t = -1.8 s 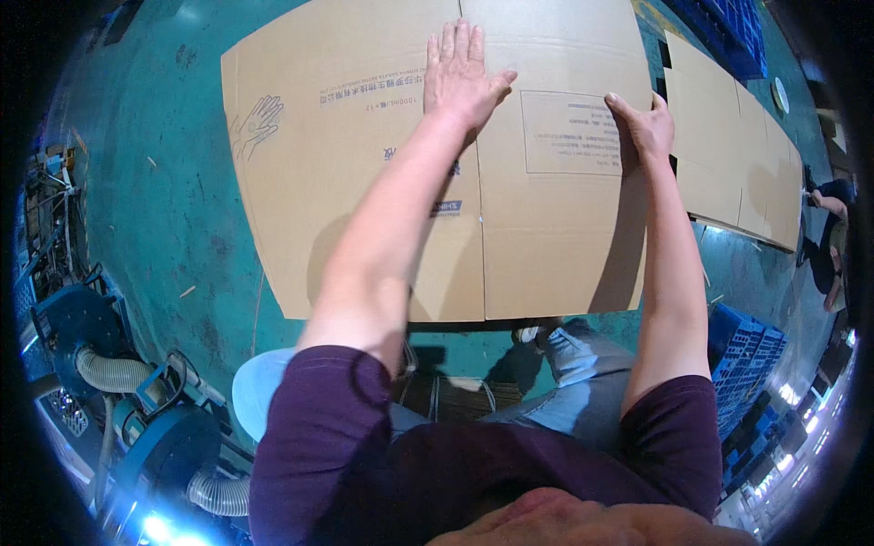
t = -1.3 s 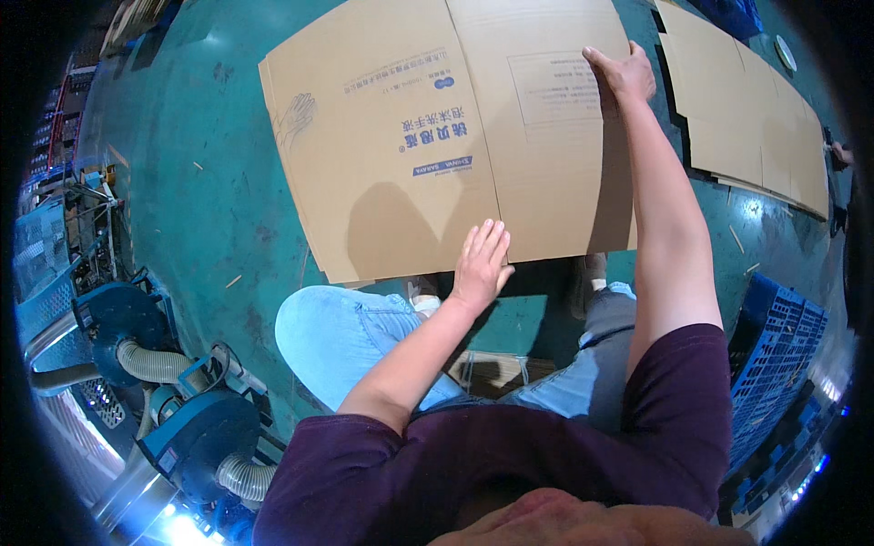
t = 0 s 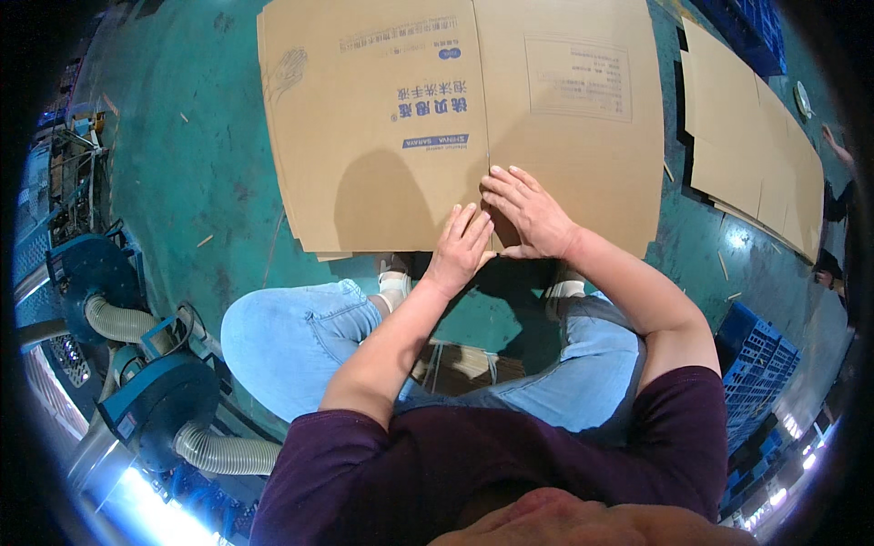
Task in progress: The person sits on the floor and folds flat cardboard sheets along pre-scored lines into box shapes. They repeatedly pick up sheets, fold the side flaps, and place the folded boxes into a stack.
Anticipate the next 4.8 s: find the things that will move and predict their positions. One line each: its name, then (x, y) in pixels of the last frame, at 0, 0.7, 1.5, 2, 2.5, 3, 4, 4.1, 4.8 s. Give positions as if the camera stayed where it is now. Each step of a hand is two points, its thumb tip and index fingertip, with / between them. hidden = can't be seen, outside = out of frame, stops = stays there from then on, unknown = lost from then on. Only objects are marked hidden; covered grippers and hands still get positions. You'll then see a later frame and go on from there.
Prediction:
printed cardboard sheet: (464, 109) (469, 76) (469, 76) (469, 76) (469, 76) (469, 76) hidden hidden hidden
printed cardboard sheet: (751, 143) (751, 143) (763, 163) (722, 164) (781, 140) (549, 125) (537, 99) (524, 95) (528, 93)
left hand: (489, 255)/(490, 224) (472, 251)/(477, 223) (457, 253)/(461, 224) (456, 257)/(466, 227) (486, 246)/(489, 215) (496, 235)/(495, 216) (492, 341)/(499, 328) (440, 363)/(437, 341) (530, 248)/(537, 220)
right hand: (505, 244)/(489, 193) (702, 168)/(716, 163) (720, 223)/(729, 210) (687, 220)/(682, 226) (788, 236)/(787, 227) (364, 259)/(369, 251) (627, 219)/(638, 216) (631, 220)/(643, 220) (711, 232)/(705, 237)

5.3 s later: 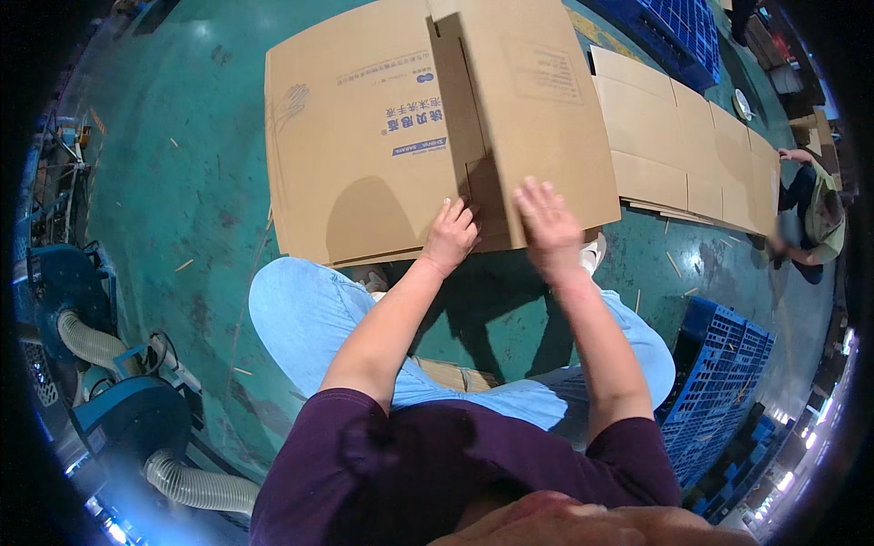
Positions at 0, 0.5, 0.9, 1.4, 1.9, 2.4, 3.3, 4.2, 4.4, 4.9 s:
printed cardboard sheet: (437, 130) (439, 126) (440, 139) (441, 136) (435, 137) (439, 133) (474, 105) stops
printed cardboard sheet: (690, 147) (690, 147) (690, 147) (690, 147) (690, 147) (690, 147) (690, 147) (690, 147) (669, 133) (644, 158)
left hand: (474, 238)/(473, 226) (398, 159)/(373, 149) (265, 119)/(272, 131) (263, 109)/(264, 131) (296, 114)/(279, 112) (459, 262)/(465, 229) (449, 265)/(442, 243) (443, 264)/(439, 242) (450, 263)/(443, 243) (454, 259)/(448, 236)
right hand: (535, 219)/(524, 192) (536, 176)/(551, 150) (570, 86)/(585, 81) (562, 86)/(593, 91) (558, 84)/(581, 87) (584, 77)/(583, 86) (593, 176)/(598, 160) (587, 170)/(593, 156) (605, 164)/(608, 151) (670, 241)/(672, 250)

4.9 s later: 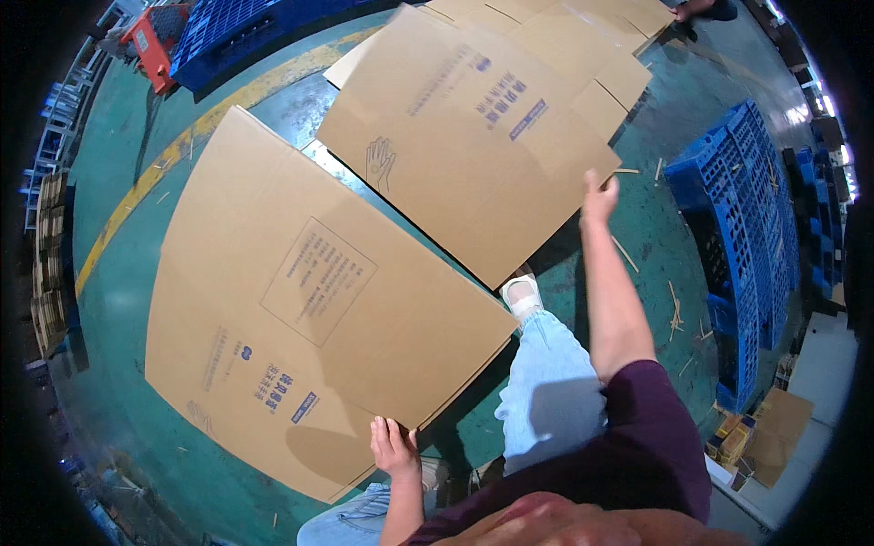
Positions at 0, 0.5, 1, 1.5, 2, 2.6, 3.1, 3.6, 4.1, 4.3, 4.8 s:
printed cardboard sheet: (485, 136) (506, 91) (262, 471) (319, 330) (316, 335) (297, 368) (305, 358) (289, 311) stops
printed cardboard sheet: hidden (589, 16) (589, 16) (589, 16) (589, 16) (589, 16) (589, 16) (589, 16) (468, 105) (477, 81) (477, 137)
left hand: (414, 426)/(392, 417) (414, 424)/(394, 416) (419, 400)/(393, 387) (464, 434)/(450, 417) (422, 417)/(405, 409) (415, 408)/(398, 400) (421, 414)/(393, 400) (413, 429)/(389, 417) (413, 436)/(387, 424) (414, 433)/(389, 420) (410, 427)/(386, 414)
right hand: (593, 177)/(603, 178) (608, 121)/(595, 111) (395, 485)/(389, 434) (359, 455)/(367, 460) (556, 228)/(554, 226) (424, 407)/(393, 400) (430, 365)/(401, 361) (474, 225)/(466, 184) (429, 210)/(418, 193) (467, 187)/(451, 166) (583, 196)/(586, 199)

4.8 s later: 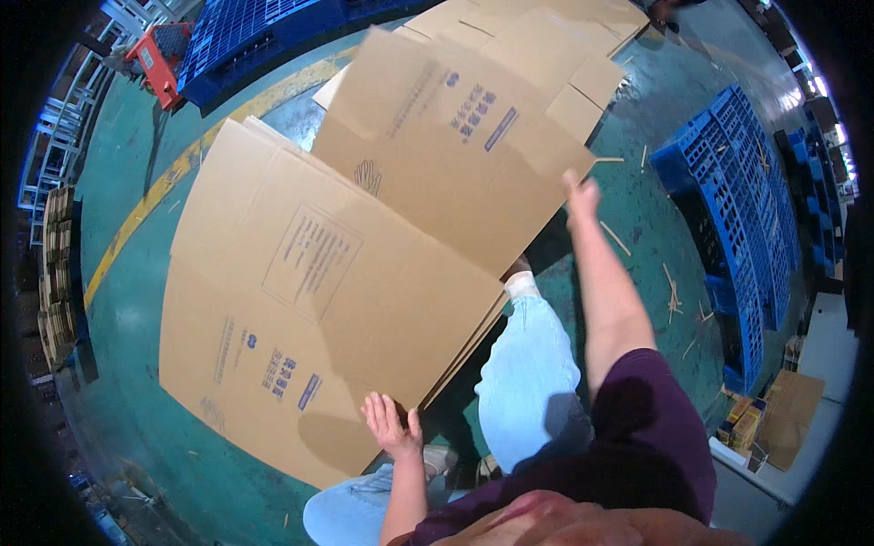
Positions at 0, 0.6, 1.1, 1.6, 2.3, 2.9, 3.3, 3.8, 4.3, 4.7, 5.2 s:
printed cardboard sheet: (464, 136) (465, 60) outside (329, 337) (308, 325) (294, 400) (281, 370) (294, 330) (312, 326) (315, 330) (317, 337)
left hand: (412, 409)/(387, 396) (414, 403)/(388, 389) (425, 385)/(395, 370) (469, 416)/(455, 400) (426, 384)/(415, 376) (422, 390)/(404, 383) (413, 395)/(378, 392) (237, 422)/(239, 431) (218, 424)/(236, 424) (217, 425)/(234, 431) (282, 296)/(254, 283)
right hand: (565, 181)/(569, 185) (564, 106)/(555, 101) (373, 468)/(370, 446) (372, 437)/(382, 448) (540, 186)/(540, 184) (432, 382)/(401, 379) (424, 354)/(392, 333) (338, 208)/(347, 168) (333, 202)/(346, 170) (328, 203)/(350, 152) (322, 207)/(341, 157)

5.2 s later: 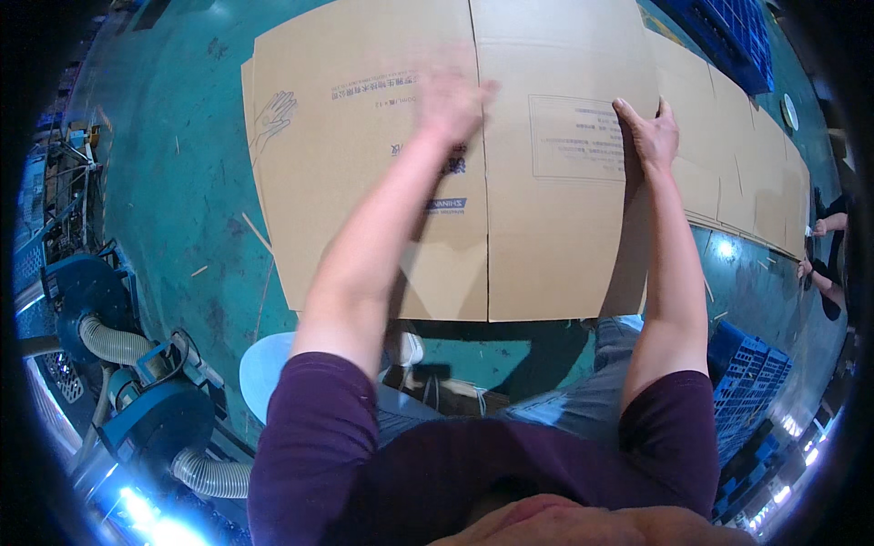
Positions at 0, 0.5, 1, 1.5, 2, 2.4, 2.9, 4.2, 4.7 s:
printed cardboard sheet: (457, 157) (456, 150) (461, 147) (465, 119) (465, 119) (465, 119) (465, 119) (465, 119) hidden
printed cardboard sheet: (735, 153) (735, 153) (735, 153) (735, 153) (711, 150) (692, 164) (711, 157) (551, 168) (547, 146)
left hand: (488, 99)/(475, 61) (484, 318)/(489, 284) (490, 308)/(493, 284) (470, 314)/(472, 290) (474, 316)/(471, 294) (476, 313)/(472, 290) (474, 310)/(474, 287) (449, 407)/(453, 391) (517, 301)/(528, 286)
right hand: (616, 102)/(652, 95) (614, 98)/(653, 92) (632, 85)/(652, 80) (631, 201)/(638, 180) (656, 179)/(662, 167) (726, 271)/(723, 271) (734, 242)/(727, 232) (430, 269)/(409, 291) (648, 286)/(657, 281)

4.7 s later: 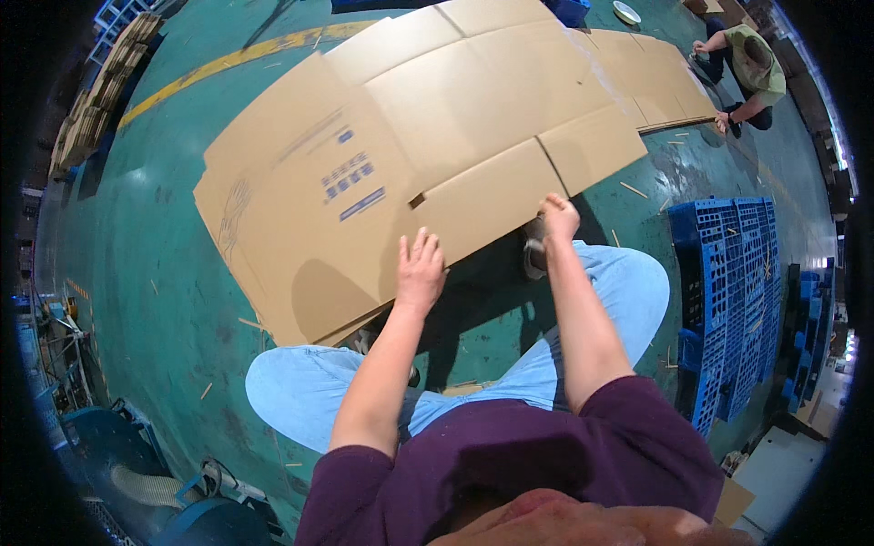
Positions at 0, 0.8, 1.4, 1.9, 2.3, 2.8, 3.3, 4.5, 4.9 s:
printed cardboard sheet: (417, 164) (399, 161) (368, 178) (338, 190) (346, 204) (343, 197) (344, 198) stops
left hand: (443, 270)/(439, 250) (419, 289)/(413, 273) (421, 275)/(411, 256) (423, 270)/(408, 249) (430, 272)/(413, 245) (429, 274)/(414, 249) (416, 282)/(407, 256) (424, 286)/(407, 252) (422, 290)/(403, 252)
right hand: (540, 203)/(546, 196) (584, 106)/(587, 109) (588, 123)/(589, 111) (433, 239)/(417, 222) (450, 142)/(448, 123) (414, 42)/(421, 47) (432, 111)/(430, 93) (445, 119)/(484, 104) (443, 121)/(478, 104)

